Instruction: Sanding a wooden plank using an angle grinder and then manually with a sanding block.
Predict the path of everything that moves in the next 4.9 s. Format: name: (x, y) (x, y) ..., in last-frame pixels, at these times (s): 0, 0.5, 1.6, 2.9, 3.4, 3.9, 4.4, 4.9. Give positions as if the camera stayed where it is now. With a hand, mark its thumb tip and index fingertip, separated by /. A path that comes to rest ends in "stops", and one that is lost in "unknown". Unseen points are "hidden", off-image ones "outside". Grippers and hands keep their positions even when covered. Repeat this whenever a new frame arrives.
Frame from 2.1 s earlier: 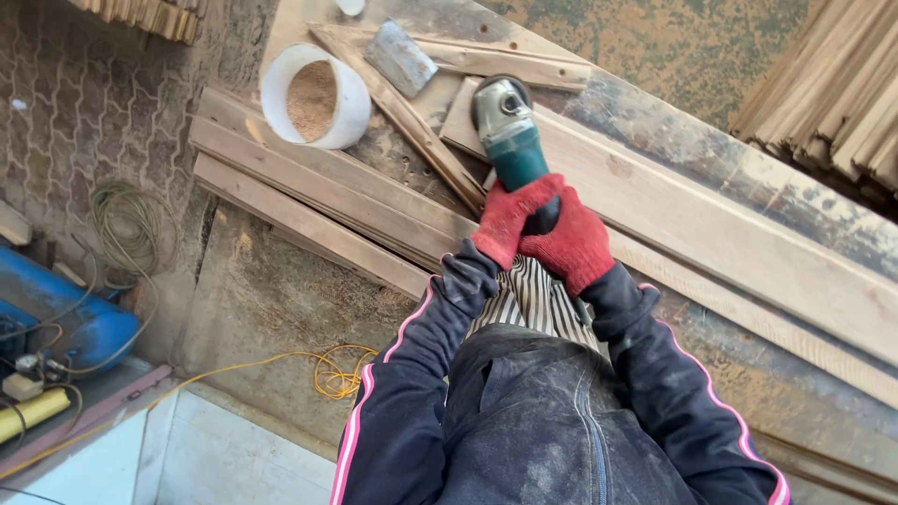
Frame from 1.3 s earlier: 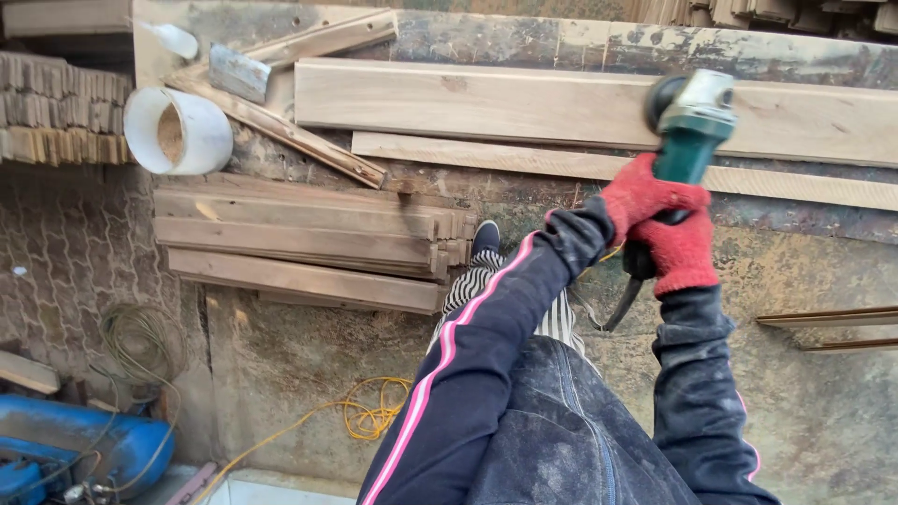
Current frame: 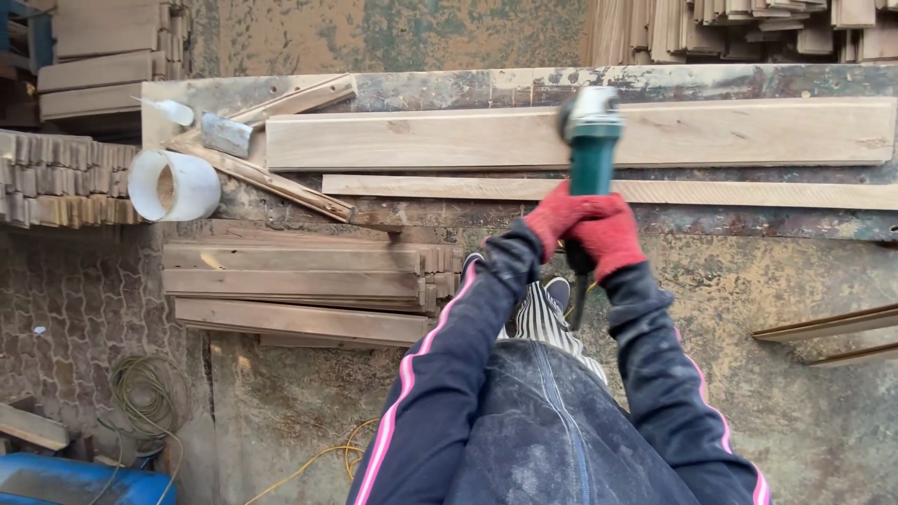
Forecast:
teal angle grinder: (591, 161) (573, 169) (515, 155) (584, 189) (653, 196) (500, 186) (446, 187) (602, 192)
left hand: (618, 206)/(606, 182) (609, 210)/(590, 191) (557, 198)/(535, 183) (624, 233)/(595, 214) (682, 249)/(653, 228) (548, 224)/(523, 207) (493, 218)/(472, 204) (629, 245)/(609, 225)

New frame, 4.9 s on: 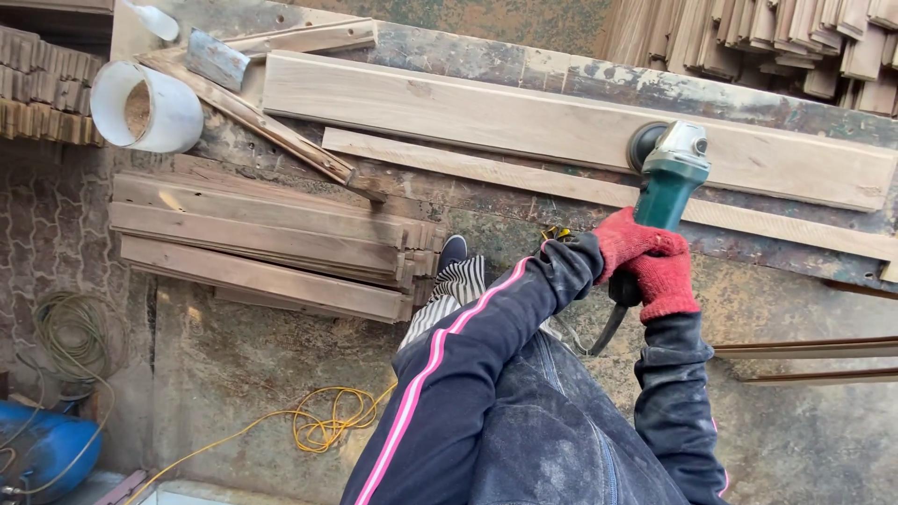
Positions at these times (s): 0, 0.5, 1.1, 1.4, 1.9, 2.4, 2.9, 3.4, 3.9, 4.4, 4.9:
teal angle grinder: (665, 191) (509, 166) (581, 180) (589, 184) (542, 154) (675, 180) (563, 154) (540, 148) (615, 155) (679, 172) (526, 143)
left hand: (684, 251)/(658, 226) (556, 210)/(529, 188) (621, 230)/(597, 200) (630, 236)/(607, 208) (581, 196)/(558, 179) (681, 209)/(674, 204) (615, 194)/(584, 176) (582, 191)/(556, 173) (648, 205)/(622, 182) (708, 225)/(677, 204) (565, 187)/(545, 168)
right hand: (576, 260)/(588, 240) (480, 233)/(497, 216) (528, 248)/(538, 236) (532, 249)/(541, 237) (533, 209)/(531, 208) (622, 242)/(631, 228) (564, 213)/(571, 202) (533, 210)/(540, 199) (587, 219)/(589, 212) (614, 232)/(614, 227) (503, 207)/(505, 204)

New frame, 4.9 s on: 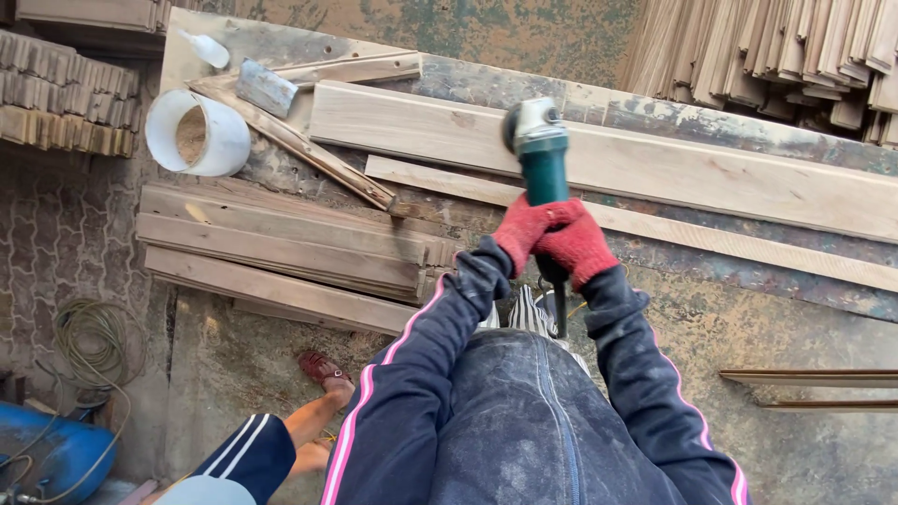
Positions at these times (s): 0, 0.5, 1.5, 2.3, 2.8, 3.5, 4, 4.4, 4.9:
teal angle grinder: (543, 168) (605, 181) (620, 184) (590, 209) (468, 200) (535, 188) (408, 175) (409, 173) (490, 196)
left hand: (582, 210)/(560, 192) (636, 227)/(615, 208) (655, 221)/(628, 208) (632, 251)/(603, 233) (515, 223)/(495, 215) (579, 224)/(555, 210) (455, 189)/(441, 185) (455, 192)/(440, 186) (534, 225)/(519, 211)
right hand: (522, 230)/(523, 227) (571, 243)/(569, 244) (618, 258)/(615, 251) (578, 277)/(582, 258) (471, 266)/(474, 255) (527, 266)/(539, 246) (429, 248)/(436, 240) (419, 244)/(438, 221) (482, 275)/(497, 256)

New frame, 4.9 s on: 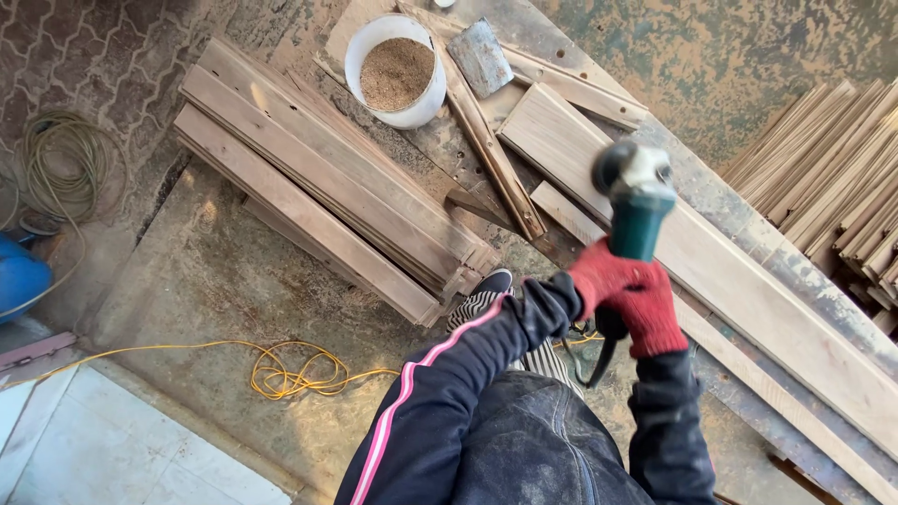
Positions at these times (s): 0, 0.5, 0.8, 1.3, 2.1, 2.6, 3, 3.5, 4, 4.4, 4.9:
teal angle grinder: (636, 224) (594, 196) (559, 142) (681, 267) (528, 164) (620, 220) (557, 145) (763, 403) outside outside outside
wide pale wooden plank: (723, 274) (723, 274) (723, 274) (723, 274) (723, 274) (723, 274) (723, 274) (723, 274) (744, 308) (782, 291) (854, 247)
left hand: (670, 279)/(643, 250) (632, 249)/(604, 225) (595, 189)/(570, 170) (693, 328)/(667, 294) (566, 214)/(536, 192) (643, 274)/(617, 243) (571, 199)/(553, 186) (739, 448)/(740, 417) (765, 366)/(833, 305) (805, 343)/(831, 309) outside
right hand: (582, 288)/(599, 277) (543, 261)/(572, 243) (530, 214)/(552, 196) (622, 318)/(638, 306) (499, 237)/(533, 216) (547, 262)/(560, 253) (544, 221)/(549, 202) (705, 392)/(727, 387) outside outside outside

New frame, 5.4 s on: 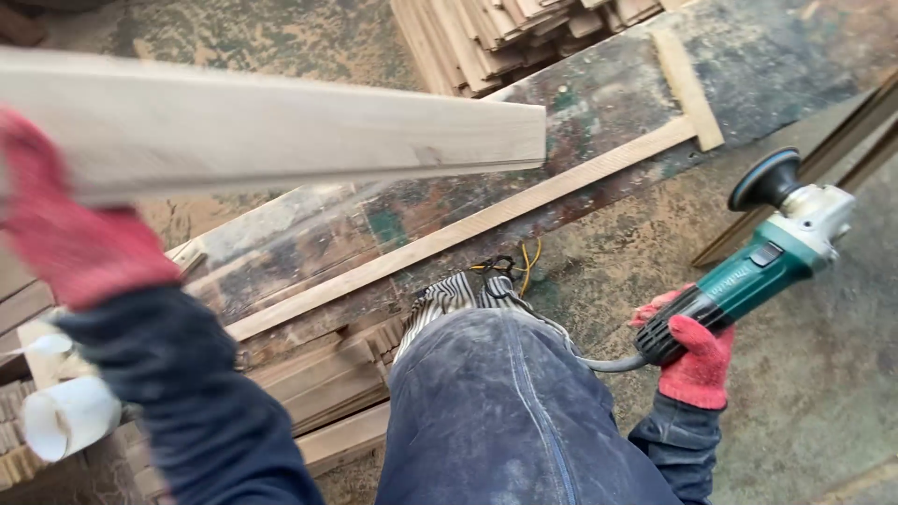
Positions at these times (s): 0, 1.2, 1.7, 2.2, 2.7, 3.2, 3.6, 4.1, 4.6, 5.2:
teal angle grinder: (751, 274) hidden hidden hidden (375, 354) (362, 348) (329, 343) (265, 374) (263, 366) (257, 366)
wide pale wooden plank: (182, 129) (389, 234) (383, 241) (402, 262) (307, 354) stops
left hand: (41, 156)/(56, 132) (312, 295)/(280, 298) (243, 346)/(201, 361) (292, 328)/(253, 328) (373, 399)/(380, 349) (379, 359)/(384, 337) (350, 350)/(353, 335) (293, 358)/(300, 348) (279, 366)/(290, 352) (266, 381)/(280, 360)

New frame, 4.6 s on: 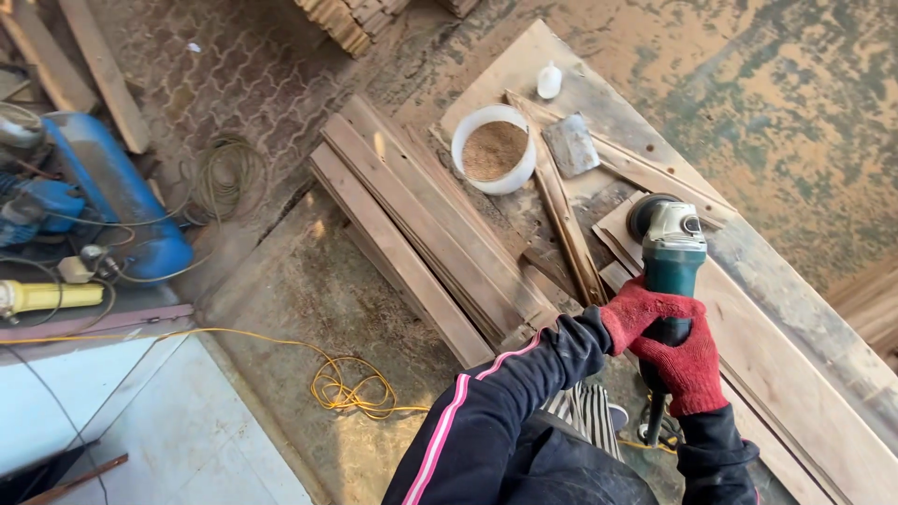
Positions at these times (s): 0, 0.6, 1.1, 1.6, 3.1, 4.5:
teal angle grinder: (669, 275) (675, 273) (687, 294) (681, 302) (645, 267) (713, 341)
left hand: (692, 305)/(675, 288) (694, 311)/(688, 297) (708, 328)/(700, 312) (703, 337)/(687, 314) (672, 295)/(656, 275) (747, 380)/(728, 352)
right hand: (621, 327)/(659, 305) (640, 341)/(672, 308) (646, 357)/(677, 327) (633, 364)/(674, 331) (611, 331)/(648, 291) (652, 403)/(697, 383)

